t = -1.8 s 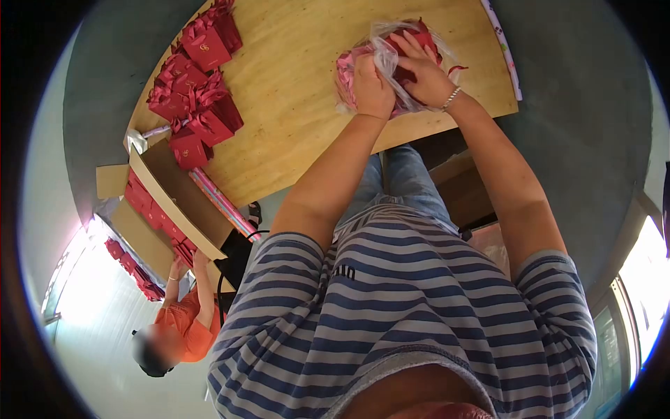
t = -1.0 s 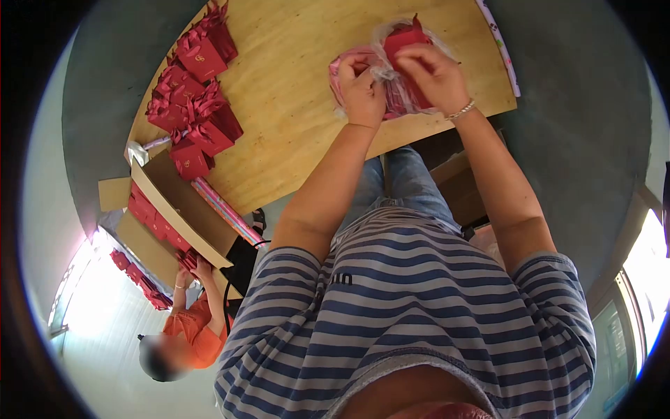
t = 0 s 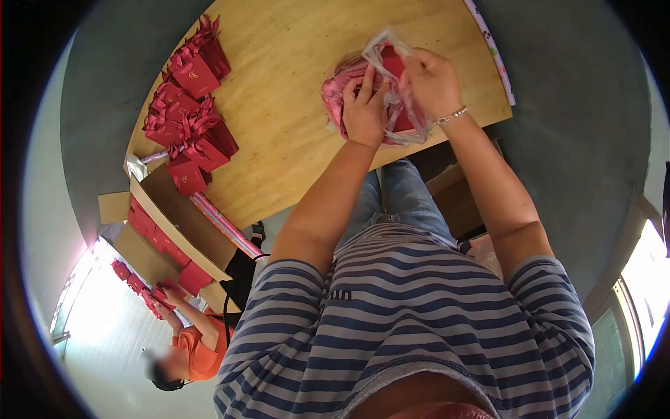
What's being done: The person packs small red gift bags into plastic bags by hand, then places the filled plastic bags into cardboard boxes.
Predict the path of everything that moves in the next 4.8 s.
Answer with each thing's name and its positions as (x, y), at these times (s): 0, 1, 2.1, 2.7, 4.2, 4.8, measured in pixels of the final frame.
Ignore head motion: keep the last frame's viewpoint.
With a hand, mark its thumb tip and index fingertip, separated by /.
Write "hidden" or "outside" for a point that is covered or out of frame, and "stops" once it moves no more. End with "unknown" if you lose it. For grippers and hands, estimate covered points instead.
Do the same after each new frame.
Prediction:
left hand: (383, 100)/(387, 84) (374, 101)/(379, 82) (382, 87)/(385, 72) (392, 87)/(397, 66) (388, 77)/(391, 64) (400, 91)/(391, 68)
right hand: (405, 61)/(394, 61) (367, 35)/(368, 36) (404, 93)/(394, 69) (407, 56)/(403, 49) (440, 89)/(429, 88) (390, 85)/(389, 76)

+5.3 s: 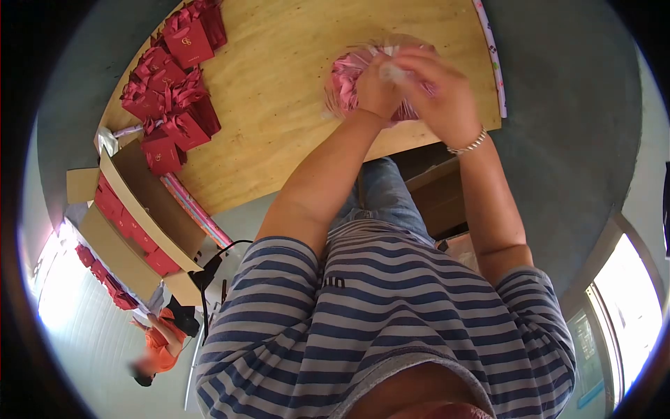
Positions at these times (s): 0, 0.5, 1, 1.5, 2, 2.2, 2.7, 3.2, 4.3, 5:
clear plastic bag filled with red gift bags: (383, 81) (343, 65) (318, 58) (317, 60) (316, 58) (318, 58) (322, 59) (318, 55) (314, 53) (304, 59)
left hand: (406, 75)/(401, 65) (269, 38)/(278, 44) (254, 50)/(267, 47) (259, 50)/(271, 46) (259, 50)/(272, 46) (258, 50)/(273, 47) (263, 53)/(277, 49) (281, 58)/(285, 65) (270, 49)/(279, 59) (266, 48)/(278, 57)
right hand: (404, 79)/(400, 63) (402, 79)/(409, 80) (357, 44)/(386, 28) (367, 57)/(391, 42) (347, 56)/(393, 27) (342, 56)/(391, 28) (327, 56)/(370, 10) (302, 60)/(332, 11) (255, 88)/(246, 58) (240, 17)/(253, 16)

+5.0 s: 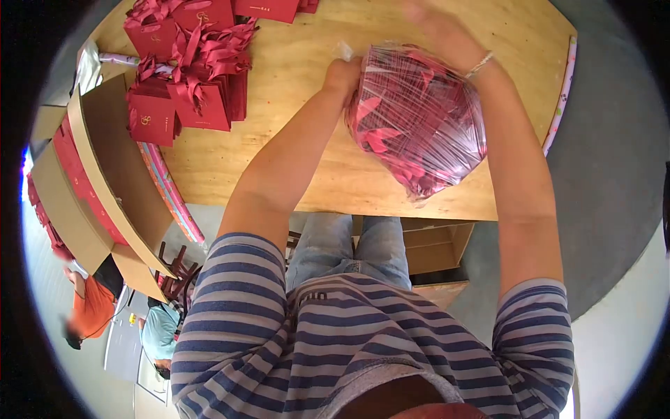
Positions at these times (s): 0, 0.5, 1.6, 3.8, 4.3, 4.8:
clear plastic bag filled with red gift bags: (417, 115) (416, 128) (378, 196) (418, 172) (419, 161) (416, 155)
left hand: (364, 55)/(366, 71) (342, 100)/(351, 107) (339, 192)/(342, 185) (348, 153)/(354, 144) (338, 115)/(349, 109) (328, 107)/(338, 100)
right hand: (401, 19)/(398, 20) (444, 64)/(426, 61) (367, 191)/(345, 170) (491, 161)/(471, 150) (500, 132)/(480, 124) (489, 144)/(475, 133)

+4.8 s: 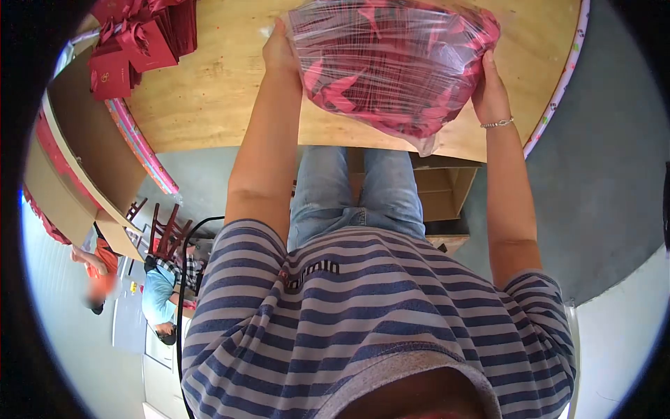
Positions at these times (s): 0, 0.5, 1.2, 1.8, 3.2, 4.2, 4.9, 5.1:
clear plastic bag filled with red gift bags: (393, 65) (387, 60) (371, 103) (396, 94) (381, 19) (345, 25) (420, 22) (434, 16)
left hand: (282, 20)/(296, 14) (306, 2)/(312, 4) (292, 57)/(302, 60) (326, 50)/(335, 64) outside outside outside outside
right hand: (489, 52)/(472, 43) (490, 42)/(486, 28) (430, 47)/(420, 47) (471, 86)/(451, 75) (385, 40)/outside (304, 24)/outside (463, 79)/(464, 69) (506, 58)/(497, 51)

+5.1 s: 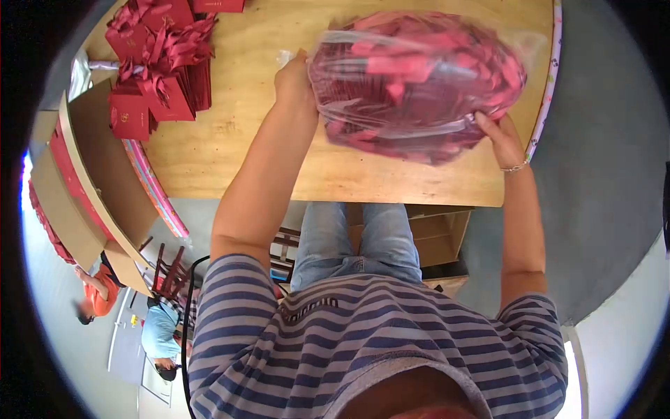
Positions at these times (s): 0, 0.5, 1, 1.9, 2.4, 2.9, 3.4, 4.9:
left hand: (306, 48)/(321, 50) (317, 53)/(328, 57) (322, 49)/(330, 54) (311, 46)/(325, 56) (312, 47)/(322, 55) (319, 48)/(325, 53) (324, 55)/(328, 58) (317, 68)/(325, 73)
right hand: (477, 115)/(471, 108) (465, 86)/(512, 54) (368, 97)/(395, 30) (339, 68)/(349, 33) (363, 207)/(362, 192) (383, 176)/(373, 160) (421, 166)/(420, 145) (414, 73)/(425, 37)

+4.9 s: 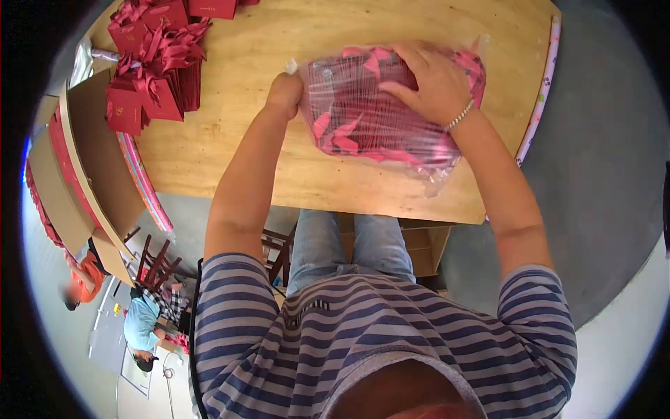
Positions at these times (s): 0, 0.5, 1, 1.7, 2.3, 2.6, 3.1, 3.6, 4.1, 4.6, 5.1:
clear plastic bag filled with red gift bags: (389, 107) (346, 203) (343, 209) (335, 202) (349, 211) (341, 261) (332, 247) (288, 231) (281, 202) (295, 172) (312, 156)
left hand: (301, 78)/(309, 83) (291, 171)/(293, 165) (281, 183)/(286, 178) (252, 177)/(269, 171) (265, 172)/(271, 186) (318, 234)/(329, 252) (358, 240)/(362, 236) (344, 267)/(338, 268) (353, 245)/(355, 230) (333, 210)/(335, 169) (340, 206)/(342, 162)
right hand: (386, 90)/(401, 53) (360, 172)/(360, 140) (333, 198)/(327, 170) (333, 168)/(331, 150) (375, 209)/(376, 184) (417, 238)/(418, 207) (359, 288)/(364, 268) (307, 251)/(277, 206) (295, 225)/(279, 189) (300, 195)/(289, 166) (321, 178)/(314, 158)

